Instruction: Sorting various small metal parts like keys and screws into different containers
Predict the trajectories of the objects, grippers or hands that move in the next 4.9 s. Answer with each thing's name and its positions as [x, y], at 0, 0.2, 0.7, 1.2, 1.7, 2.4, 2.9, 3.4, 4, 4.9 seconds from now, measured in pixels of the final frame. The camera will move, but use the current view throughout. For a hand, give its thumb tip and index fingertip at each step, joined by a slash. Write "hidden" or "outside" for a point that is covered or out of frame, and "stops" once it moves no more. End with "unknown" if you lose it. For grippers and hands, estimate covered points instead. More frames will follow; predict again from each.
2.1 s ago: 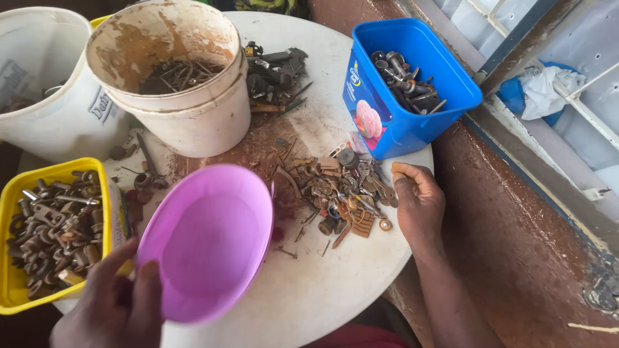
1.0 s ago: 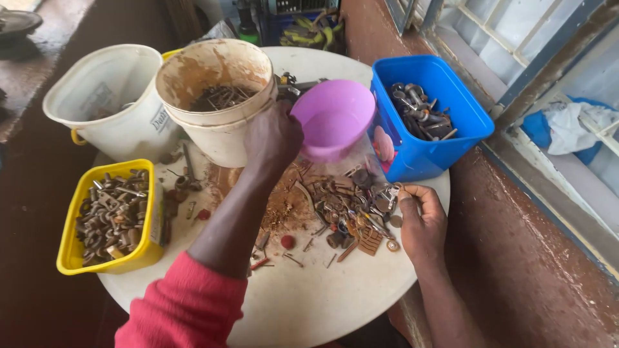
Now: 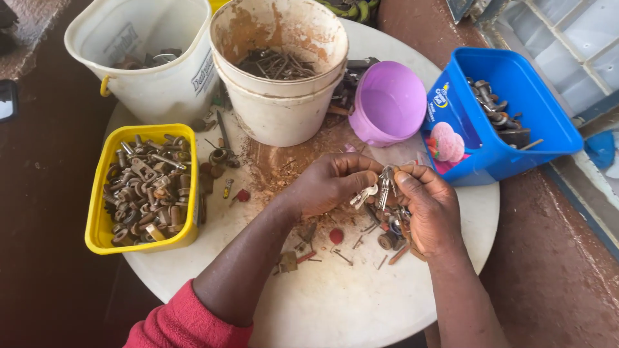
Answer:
large key ring with bunch of keys: [379, 188] [369, 186] [349, 156] [343, 164] [347, 170] [365, 176] [369, 181] [358, 174] [369, 173] [378, 181]
dull gray key: hidden hidden hidden hidden [432, 209] [391, 177] [379, 176] [365, 173] [374, 169] [377, 174]
left hand: [376, 179]/[385, 169] [361, 163]/[368, 170] [352, 158]/[357, 164] [339, 141]/[351, 151] [346, 153]/[356, 158] [360, 165]/[361, 176] [364, 171]/[361, 180] [350, 154]/[355, 167] [372, 178]/[366, 184] [375, 186]/[375, 196]
right hand: [399, 175]/[396, 170] [391, 176]/[389, 172] [462, 191]/[462, 182] [444, 216]/[441, 207] [435, 206]/[437, 202] [401, 185]/[395, 177] [390, 174]/[386, 170] [362, 188]/[363, 174] [386, 173]/[388, 164] [383, 183]/[384, 169]

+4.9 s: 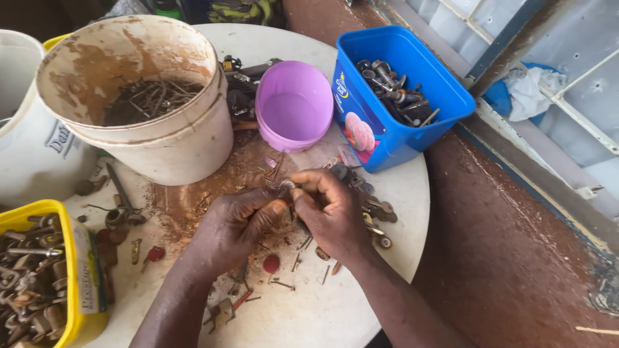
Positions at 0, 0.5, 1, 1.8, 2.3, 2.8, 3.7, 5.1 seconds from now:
large key ring with bunch of keys: [287, 196] [252, 173] [255, 187] [256, 192] [260, 191] [265, 191] [277, 203] [273, 214]
left hand: [282, 205]/[288, 214] [244, 179]/[259, 179] [256, 183]/[258, 185] [253, 184]/[273, 187] [256, 185]/[281, 189] [260, 186]/[276, 190] [268, 199]/[295, 181] [264, 188]/[270, 203]
right hand: [296, 195]/[293, 181] [362, 194]/[363, 190] [363, 183]/[366, 177] [291, 198]/[284, 182] [285, 204]/[279, 191] [290, 199]/[285, 188] [297, 193]/[292, 185] [345, 162]/[337, 151]

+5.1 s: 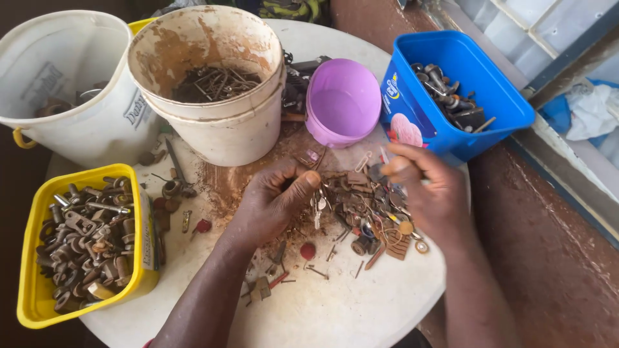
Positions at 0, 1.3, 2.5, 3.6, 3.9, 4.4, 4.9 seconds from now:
large key ring with bunch of keys: [318, 201] [281, 186] [320, 189] [313, 207] [313, 203] [321, 200] [324, 202]
shiny silver key: hidden hidden hidden [363, 189] [353, 192] [340, 180] [340, 180]
left hand: [313, 175]/[316, 191] [271, 151]/[290, 167] [318, 180]/[325, 175] [326, 188]/[330, 191] [316, 184]/[339, 179] [330, 186]/[336, 175] [330, 191]/[331, 186]
right hand: [393, 160]/[386, 148] [397, 183]/[400, 185] [396, 182]/[399, 181] [364, 197]/[359, 185] [360, 193]/[364, 185] [350, 190]/[355, 183] [345, 186]/[352, 181]

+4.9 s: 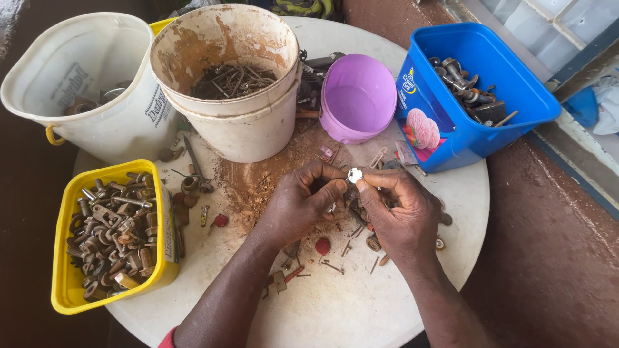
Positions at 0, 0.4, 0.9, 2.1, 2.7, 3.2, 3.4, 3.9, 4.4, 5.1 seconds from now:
large key ring with bunch of keys: [339, 198] [352, 196] [372, 199] [319, 178] [319, 195] [324, 193] [326, 198] [338, 201] [347, 200] [357, 197]
small key ring with keys: hidden hidden hidden hidden [413, 185] [416, 190] [404, 189] [365, 197] [363, 197] [365, 192]
left hand: [345, 187]/[346, 183] [349, 183]/[359, 189] [361, 196]/[372, 191] [325, 164]/[327, 178] [319, 163]/[329, 179] [327, 177]/[334, 180] [327, 184]/[336, 188] [344, 192]/[358, 181] [356, 208]/[363, 187] [361, 208]/[354, 217]
right hand: [360, 182]/[368, 177] [374, 174]/[371, 167] [393, 174]/[384, 171] [409, 186]/[413, 186] [424, 178]/[418, 175] [422, 179]/[416, 180] [414, 176]/[408, 176] [377, 189]/[364, 187] [371, 185]/[362, 188] [365, 177]/[358, 177]

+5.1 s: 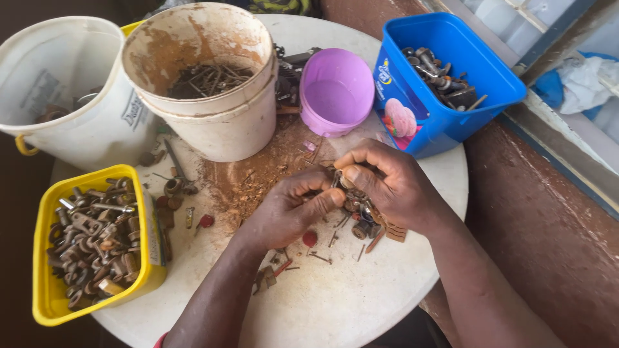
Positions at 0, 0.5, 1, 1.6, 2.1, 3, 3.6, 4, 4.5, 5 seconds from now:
large key ring with bunch of keys: [339, 186] [301, 178] [312, 185] [328, 185] [326, 185] [326, 184] [334, 187] [335, 182] [315, 187] [325, 188]
long brass key: hidden hidden [415, 168] [341, 168] [339, 168] [341, 166] [344, 161] [342, 166] hidden hidden
left hand: [343, 196]/[337, 206] [288, 154]/[307, 169] [306, 172]/[325, 164] [328, 177]/[330, 164] [329, 173]/[324, 163] [327, 170]/[320, 163] [341, 181]/[336, 164] [340, 192]/[340, 185] [311, 166]/[331, 164] [320, 172]/[329, 166]
right hand: [345, 166]/[339, 166] [412, 173]/[411, 167] [416, 182]/[414, 172] [341, 173]/[347, 164] [334, 169]/[343, 168] [333, 169]/[343, 167] [345, 166]/[346, 162] [346, 165]/[348, 163] [408, 179]/[392, 167] [412, 159]/[402, 149]

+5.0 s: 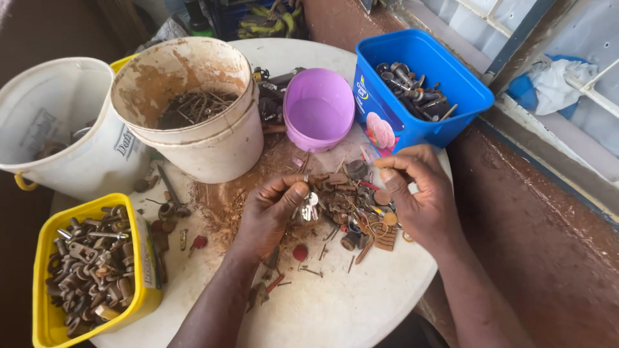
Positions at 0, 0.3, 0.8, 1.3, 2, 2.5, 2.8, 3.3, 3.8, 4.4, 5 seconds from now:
large key ring with bunch of keys: [308, 202] [310, 198] [312, 202] [317, 200] [313, 190] [308, 195] stops
round-headed brass key: [387, 175] [334, 189] [329, 184] [332, 186] [323, 186] [314, 190] [314, 184] [320, 190] [314, 183] [314, 191] [316, 192]
left hand: [302, 188]/[310, 181] [304, 191]/[317, 174] [319, 197]/[318, 180] [320, 197]/[316, 171] [317, 195]/[313, 172] [294, 180]/[298, 177] [300, 182]/[304, 182] [297, 181]/[300, 182] [302, 183]/[306, 178] [294, 182]/[297, 173] [297, 180]/[296, 181]
right hand: [385, 169]/[376, 160] [344, 188]/[338, 182] [340, 186]/[342, 178] [338, 187]/[342, 181] [332, 192]/[333, 194] [321, 192]/[327, 192] [324, 190]/[327, 192] [333, 190]/[336, 187] [325, 184]/[329, 181] [322, 195]/[325, 196] [325, 195]/[329, 194]

